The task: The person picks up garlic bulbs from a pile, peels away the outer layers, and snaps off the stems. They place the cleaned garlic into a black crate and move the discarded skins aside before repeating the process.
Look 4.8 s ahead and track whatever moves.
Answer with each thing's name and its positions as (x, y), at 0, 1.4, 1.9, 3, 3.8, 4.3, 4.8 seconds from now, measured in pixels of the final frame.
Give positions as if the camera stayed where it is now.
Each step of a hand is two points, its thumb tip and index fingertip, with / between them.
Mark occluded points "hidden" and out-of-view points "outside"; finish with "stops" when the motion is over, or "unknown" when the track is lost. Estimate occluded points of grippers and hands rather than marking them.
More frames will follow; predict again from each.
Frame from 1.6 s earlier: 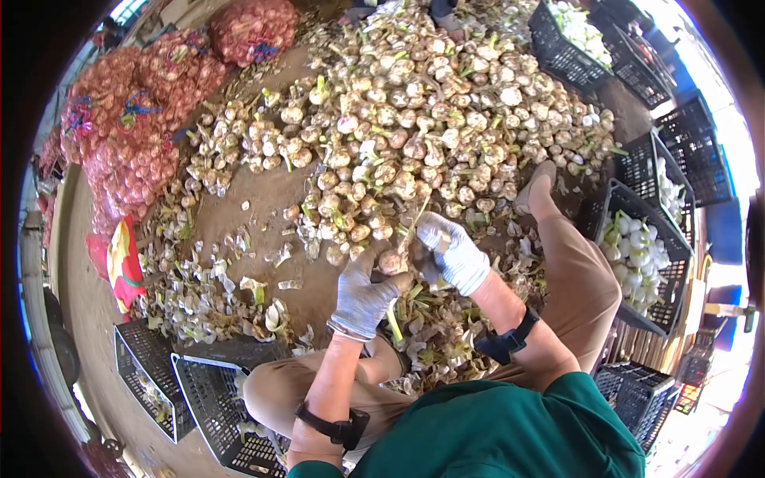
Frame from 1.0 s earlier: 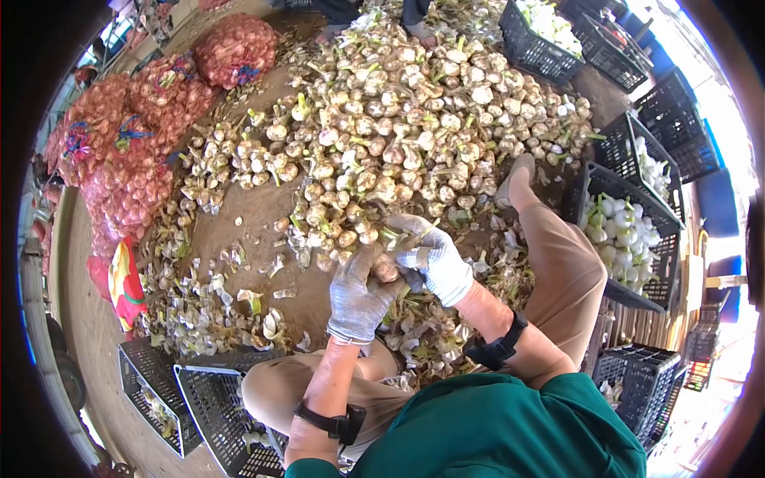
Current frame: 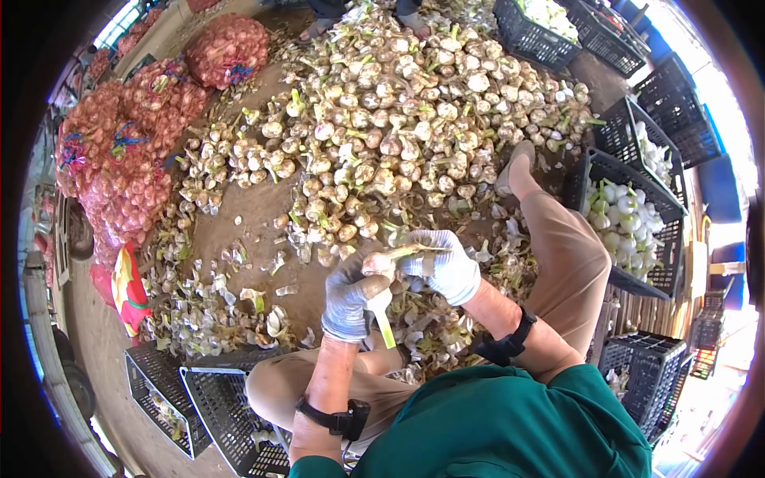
peeled white garlic bulb with green stem: (379, 300) (380, 290) (374, 292) (393, 286) (366, 280) (385, 260) (495, 219)
garlic bulb with long stem: (378, 265) (388, 255) (395, 259) (384, 254) (420, 231) (416, 288) (460, 284)
left hand: (386, 280)/(383, 250) (381, 269)/(384, 249) (377, 255)/(381, 250) (399, 253)/(395, 251) (358, 240)/(359, 241) (362, 239)/(369, 240) (442, 228)/(458, 234)
right hand: (404, 263)/(397, 252) (444, 211)/(442, 183) (411, 254)/(408, 242) (422, 260)/(414, 246) (439, 221)/(433, 223) (427, 282)/(419, 273) (461, 275)/(456, 265)

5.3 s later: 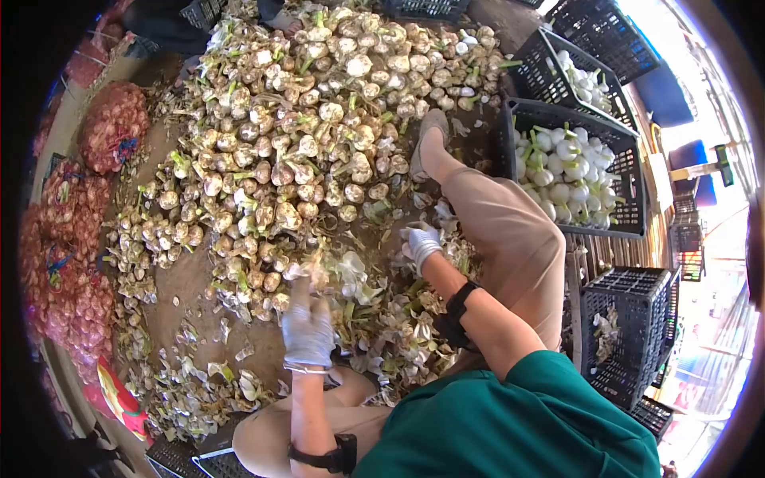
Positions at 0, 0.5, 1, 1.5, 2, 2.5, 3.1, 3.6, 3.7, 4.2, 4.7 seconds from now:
large garlic bulb with thick green stem: hidden hidden hidden hidden hidden hidden (302, 327) (295, 349) (294, 363) (297, 343) (291, 356)
left hand: (325, 295)/(316, 282) (340, 302)/(330, 281) (349, 314)/(341, 299) (357, 307)/(349, 293) (322, 335)/(314, 314) (301, 313)/(269, 295) (312, 363)/(250, 333) (308, 368)/(253, 344) (284, 379)/(262, 335) (323, 379)/(261, 332) (246, 387)/(271, 351)
right hand: (402, 228)/(403, 224) (391, 125)/(396, 123) (465, 173)/(464, 169) (564, 42)/(553, 28) (287, 229)/(269, 220) (303, 278)/(298, 250) (297, 289)/(288, 263) (325, 320)/(295, 284) (325, 342)/(281, 310) (337, 324)/(322, 308) (307, 327)/(283, 294)

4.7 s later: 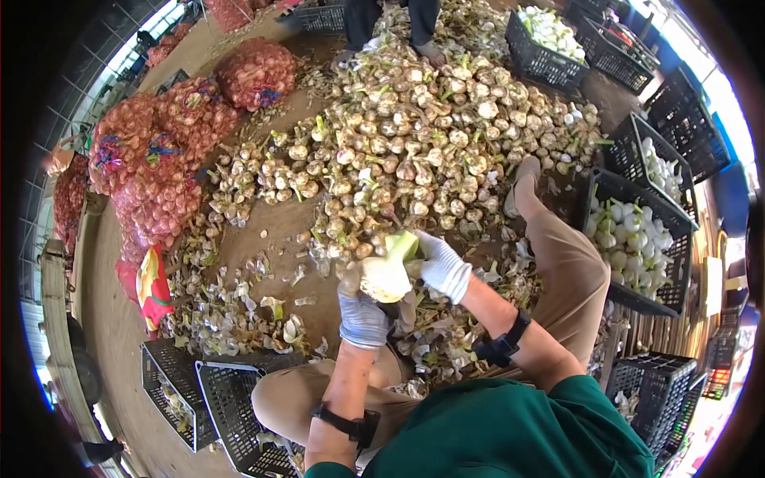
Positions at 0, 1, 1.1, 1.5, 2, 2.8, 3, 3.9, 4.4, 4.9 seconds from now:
large garlic bulb with thick green stem: (385, 277) (445, 290) (450, 278) (452, 260) (447, 264) (456, 247) (453, 251) hidden hidden hidden
small garlic bulb with thin stem: hidden hidden hidden hidden hidden hidden hidden hidden (429, 227) (417, 265)
left hand: (347, 272)/(377, 260) (414, 275)/(404, 245) (415, 269)/(400, 235) (429, 333)/(439, 320) (433, 266)/(425, 260) (408, 252)/(420, 253) (441, 258)/(443, 261) (454, 322)/(445, 316) (421, 271)/(409, 242) (427, 281)/(412, 254)
right hand: (402, 267)/(394, 237) (463, 262)/(446, 252) (465, 256)/(448, 245) (473, 245)/(470, 244) (464, 282)/(457, 264) (480, 243)/(476, 241) (479, 243)/(477, 241) (495, 195)/(494, 187) (439, 218)/(438, 219) (426, 250)/(425, 238)

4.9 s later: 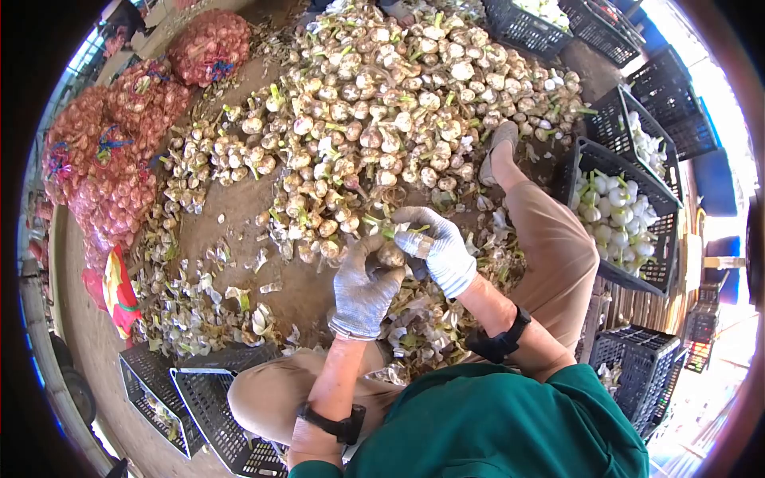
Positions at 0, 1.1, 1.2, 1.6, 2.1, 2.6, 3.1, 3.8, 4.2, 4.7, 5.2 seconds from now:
small garlic bulb with thin stem: (390, 255) (389, 270) (388, 272) (394, 256) (411, 239) (391, 279) (391, 276) hidden hidden (376, 286) (374, 310)
garlic bulb with short green stem: hidden hidden hidden hidden hidden hidden (447, 185) (378, 258) (382, 261) (384, 251) (384, 281)
left hand: (403, 272)/(383, 240) (374, 269)/(385, 255) (377, 272)/(392, 260) (394, 266)/(381, 243) (414, 304)/(420, 294) (388, 254)/(394, 248) (402, 259)/(406, 249) (401, 274)/(379, 245) (402, 275)/(381, 253) (379, 259)/(379, 239) (375, 271)/(385, 268)
right hand: (400, 237)/(398, 222) (411, 256)/(405, 244) (406, 254)/(394, 241) (414, 250)/(409, 241) (429, 226)/(424, 224) (421, 246)/(414, 246) (448, 191)/(448, 179) (386, 248)/(390, 218) (401, 257)/(389, 220) (411, 265)/(398, 222) (410, 257)/(389, 247)

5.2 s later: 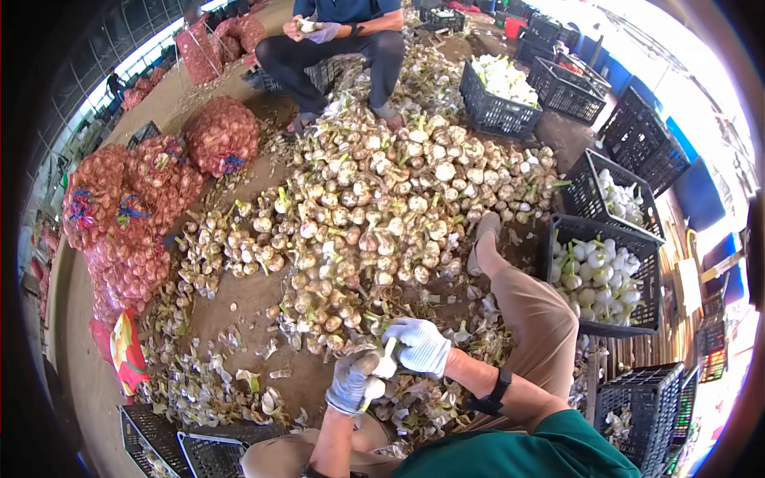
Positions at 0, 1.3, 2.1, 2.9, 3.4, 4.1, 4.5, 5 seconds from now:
small garlic bulb with thin stem: (374, 388) (397, 386) (394, 380) (372, 349) hidden hidden hidden hidden
garlic bulb with short green stem: (382, 366) (404, 329) (410, 334) (424, 346) (568, 205) hidden hidden hidden
round garlic bulb with short stem: hidden hidden hidden hidden hidden (347, 321) (408, 359) (385, 360)
left hand: (374, 357)/(383, 355) (410, 349)/(408, 348) (411, 349)/(411, 340) (357, 330)/(365, 328) (404, 336)/(404, 336) (391, 359)/(388, 354) (373, 365)/(376, 351) (402, 365)/(388, 348)
right hand: (403, 346)/(385, 338) (420, 316)/(418, 319) (432, 322)/(432, 330) (416, 342)/(411, 330) (561, 214)/(565, 210) (357, 331)/(349, 323) (408, 360)/(404, 353) (399, 354)/(398, 338)

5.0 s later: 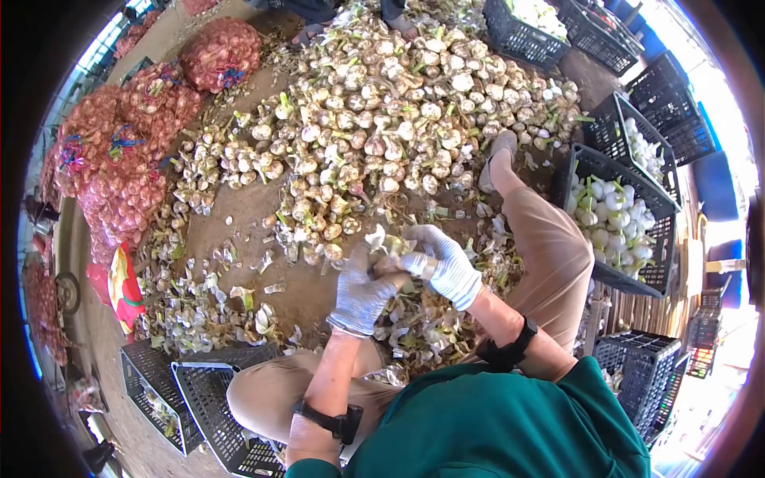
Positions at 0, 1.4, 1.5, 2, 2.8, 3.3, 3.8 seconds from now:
round garlic bulb with short stem: (387, 268) (386, 273) (389, 273) (383, 261) (409, 257) (428, 224) (383, 278)
left hand: (406, 275)/(391, 255) (383, 269)/(382, 242) (375, 265)/(385, 247) (395, 273)/(384, 249) (370, 255)/(358, 232) (402, 304)/(397, 286) (394, 261)/(396, 258)
right hand: (404, 260)/(404, 243) (412, 266)/(395, 238) (418, 264)/(395, 243) (412, 264)/(400, 247) (416, 242)/(410, 243) (441, 214)/(438, 215) (425, 190)/(432, 176)

